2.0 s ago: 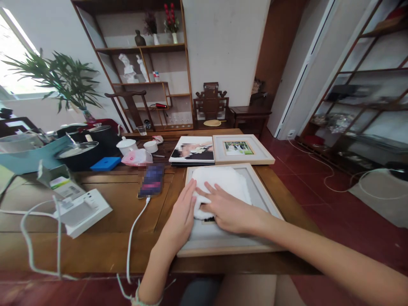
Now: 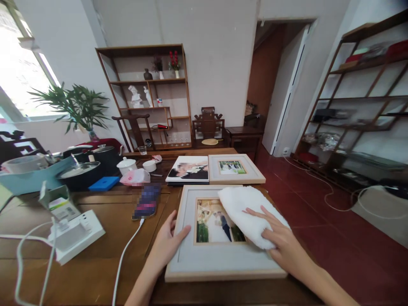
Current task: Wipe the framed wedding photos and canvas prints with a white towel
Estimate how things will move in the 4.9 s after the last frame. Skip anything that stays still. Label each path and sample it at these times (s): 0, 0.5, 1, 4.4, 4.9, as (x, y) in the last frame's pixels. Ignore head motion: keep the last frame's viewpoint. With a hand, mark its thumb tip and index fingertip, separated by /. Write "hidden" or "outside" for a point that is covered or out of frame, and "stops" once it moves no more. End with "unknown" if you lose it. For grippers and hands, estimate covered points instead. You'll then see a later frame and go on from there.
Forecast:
white towel: (252, 214) (288, 237) (266, 228) (334, 228) (260, 207)
wood-framed wedding photo: (221, 223) hidden hidden (233, 161) (233, 161)
white canvas print of couple: (189, 168) (189, 168) (189, 168) (222, 232) (222, 232)
right hand: (272, 240)/(258, 245) (293, 262)/(272, 238) (273, 153)/(267, 162) (347, 208)/(310, 215) (275, 193)/(265, 185)

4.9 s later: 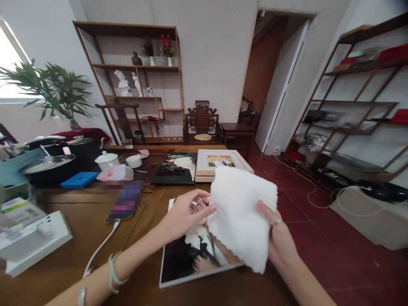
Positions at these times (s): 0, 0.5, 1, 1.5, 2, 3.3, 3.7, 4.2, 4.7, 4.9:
white towel: (242, 214) (248, 224) (267, 196) (238, 210) (233, 208) (228, 199) (238, 243) (220, 200) (233, 248) (231, 256)
white canvas print of couple: (198, 242) (198, 242) (209, 234) (208, 226) (207, 226) stops
left hand: (213, 206)/(210, 200) (225, 214)/(216, 217) (189, 229)/(182, 210) (182, 219)/(185, 205) (181, 228)/(186, 216) (181, 227)/(185, 208) stops
right hand: (257, 202)/(249, 192) (270, 210)/(255, 204) (276, 233)/(266, 238) (243, 233)/(231, 231) (237, 227)/(224, 222) (232, 220)/(219, 213) (243, 275)/(229, 279) (226, 222)/(211, 214) (240, 288)/(220, 286) (245, 292)/(226, 291)

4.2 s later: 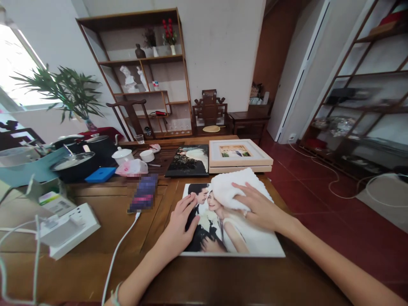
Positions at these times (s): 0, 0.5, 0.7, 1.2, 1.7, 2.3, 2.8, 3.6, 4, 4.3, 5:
white towel: (237, 190) (255, 239) (253, 247) (239, 189) (247, 249) (230, 192) (228, 219) (237, 236) (238, 195) (213, 233) (231, 188)
left hand: (198, 216)/(201, 200) (197, 215)/(199, 199) (197, 216)/(199, 199) (197, 214)/(199, 198) (196, 214)/(200, 199) (196, 215)/(200, 199) (192, 211)/(199, 198) (189, 210)/(198, 199) (190, 209)/(197, 197) (182, 200)/(188, 189) (198, 214)/(202, 200)
right hand: (247, 212)/(229, 205) (269, 280)/(246, 277) (276, 285)/(254, 283) (246, 209)/(229, 199) (277, 295)/(237, 276) (226, 212)/(214, 204) (233, 249)/(211, 233) (261, 279)/(226, 260) (237, 211)/(223, 200) (225, 280)/(197, 273) (217, 195)/(212, 193)

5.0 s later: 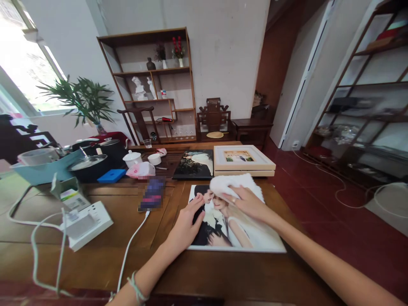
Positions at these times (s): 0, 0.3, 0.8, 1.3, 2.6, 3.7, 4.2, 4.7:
white towel: (236, 189) (210, 184) (253, 189) (260, 253) (246, 192) (250, 191) (247, 222) (245, 207)
right hand: (223, 195)/(218, 193) (199, 191)/(199, 192) (251, 200)/(243, 192) (278, 293)/(247, 282) (250, 208)/(239, 201) (252, 209)/(237, 202) (265, 251)/(247, 245) (251, 235)/(234, 225)

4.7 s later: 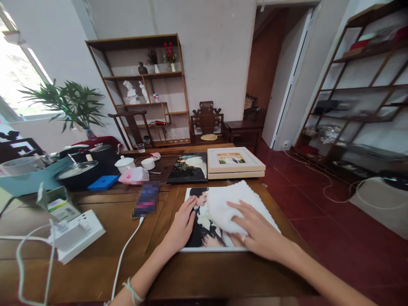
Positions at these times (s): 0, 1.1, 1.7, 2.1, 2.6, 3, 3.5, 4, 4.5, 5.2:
white towel: (237, 207) (241, 240) (237, 198) (233, 249) (239, 200) (235, 194) (237, 195) (234, 225) (234, 190) (233, 217)
right hand: (243, 234)/(227, 226) (257, 280)/(227, 263) (233, 208)/(223, 202) (251, 289)/(225, 276) (242, 220)/(228, 213) (241, 211)/(228, 207) (243, 215)/(228, 210) (248, 256)/(227, 250) (239, 206)/(226, 201) (242, 246)/(225, 237)

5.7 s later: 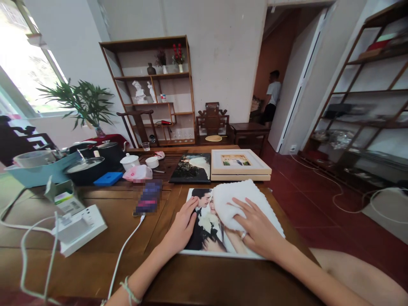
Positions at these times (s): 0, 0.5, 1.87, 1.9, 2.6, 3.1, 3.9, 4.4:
white towel: (244, 208) (243, 222) (234, 226) (234, 234) (231, 202) (244, 210) (241, 212) (205, 188)
right hand: (245, 232)/(230, 224) (250, 253)/(234, 244) (230, 257)/(217, 250) (230, 263)/(217, 258) (223, 224)/(211, 215) (240, 234)/(228, 224) (244, 235)/(232, 227) (197, 193)/(196, 196)

